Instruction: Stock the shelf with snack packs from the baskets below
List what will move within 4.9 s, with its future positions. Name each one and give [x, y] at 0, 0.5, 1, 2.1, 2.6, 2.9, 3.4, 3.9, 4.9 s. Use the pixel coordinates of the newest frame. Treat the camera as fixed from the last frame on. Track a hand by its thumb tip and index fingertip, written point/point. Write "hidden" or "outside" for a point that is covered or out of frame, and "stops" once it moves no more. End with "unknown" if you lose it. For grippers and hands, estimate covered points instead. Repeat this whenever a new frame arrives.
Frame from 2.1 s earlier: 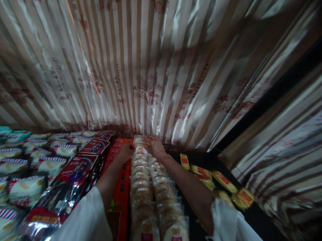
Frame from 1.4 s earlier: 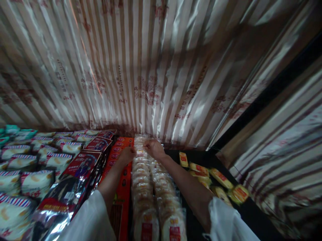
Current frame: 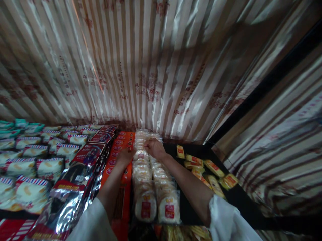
left hand: [134, 150]/[132, 155] [133, 153]/[135, 153] [134, 159]/[134, 160] [132, 165]/[134, 165] [130, 163]/[130, 164] [134, 173]/[132, 177] [133, 166]/[133, 171] [133, 180]/[132, 183] [135, 189]/[133, 193]
right hand: [145, 147]/[145, 148] [144, 152]/[144, 152] [145, 152]/[145, 152] [145, 155]/[146, 157] [144, 162]/[145, 162] [145, 162]/[146, 162] [143, 167]/[144, 166] [143, 166]/[144, 168] [145, 172]/[146, 174]

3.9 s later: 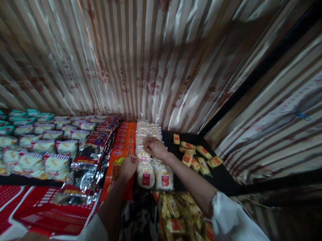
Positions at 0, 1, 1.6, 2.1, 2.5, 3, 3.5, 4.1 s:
left hand: [137, 159]/[136, 161] [139, 165]/[137, 168] [135, 163]/[136, 164] [146, 131]/[149, 130] [151, 126]/[154, 124] [151, 124]/[153, 125] stops
right hand: [145, 148]/[146, 150] [147, 153]/[147, 155] [148, 151]/[147, 152] [164, 126]/[161, 125] [159, 123]/[158, 124] [157, 123]/[157, 123] [159, 124]/[159, 126] [160, 127]/[160, 129]

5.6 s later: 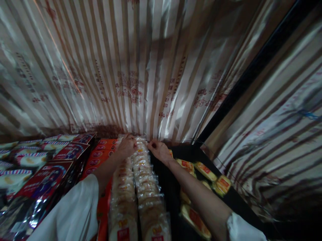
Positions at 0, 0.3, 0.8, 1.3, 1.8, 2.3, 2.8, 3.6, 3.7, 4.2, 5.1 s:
left hand: [136, 147]/[136, 147] [136, 147]/[136, 147] [136, 151]/[136, 152] [137, 153]/[136, 151] [135, 155]/[136, 156] [138, 162]/[137, 155] [138, 161]/[137, 157] [138, 166]/[137, 155] [139, 166]/[136, 155] [141, 175]/[136, 154] [144, 183]/[137, 157]
right hand: [147, 144]/[149, 148] [145, 151]/[146, 153] [146, 149]/[149, 152] [146, 153]/[147, 155] [147, 165]/[148, 167] [147, 158]/[149, 162] [149, 168]/[149, 169] [150, 175]/[152, 177] [149, 172]/[150, 175] [152, 172]/[155, 177] [154, 183]/[157, 188]

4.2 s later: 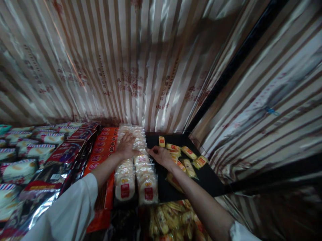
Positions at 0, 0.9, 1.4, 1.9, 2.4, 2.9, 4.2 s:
clear pack of round rice crackers: [148, 191] [148, 191] [148, 191] [148, 191] [148, 191] [147, 192] [148, 185]
left hand: [139, 153]/[135, 138] [142, 157]/[137, 140] [142, 159]/[136, 142] [142, 160]/[137, 143] [143, 167]/[139, 146] [142, 167]/[139, 148] [147, 195]/[151, 184]
right hand: [148, 150]/[150, 155] [149, 157]/[151, 162] [149, 159]/[148, 161] [151, 166]/[153, 169] [150, 163]/[151, 166] [152, 180]/[153, 181] [151, 172]/[152, 177]

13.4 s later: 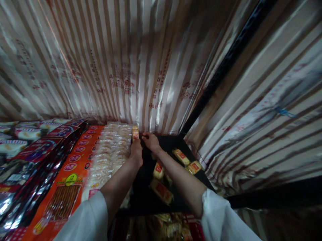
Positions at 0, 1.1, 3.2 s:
small yellow snack pack with red label: [158, 169] [150, 155] hidden
right hand: [143, 138]/[143, 135] [154, 150]/[152, 145] [148, 143]/[146, 139]

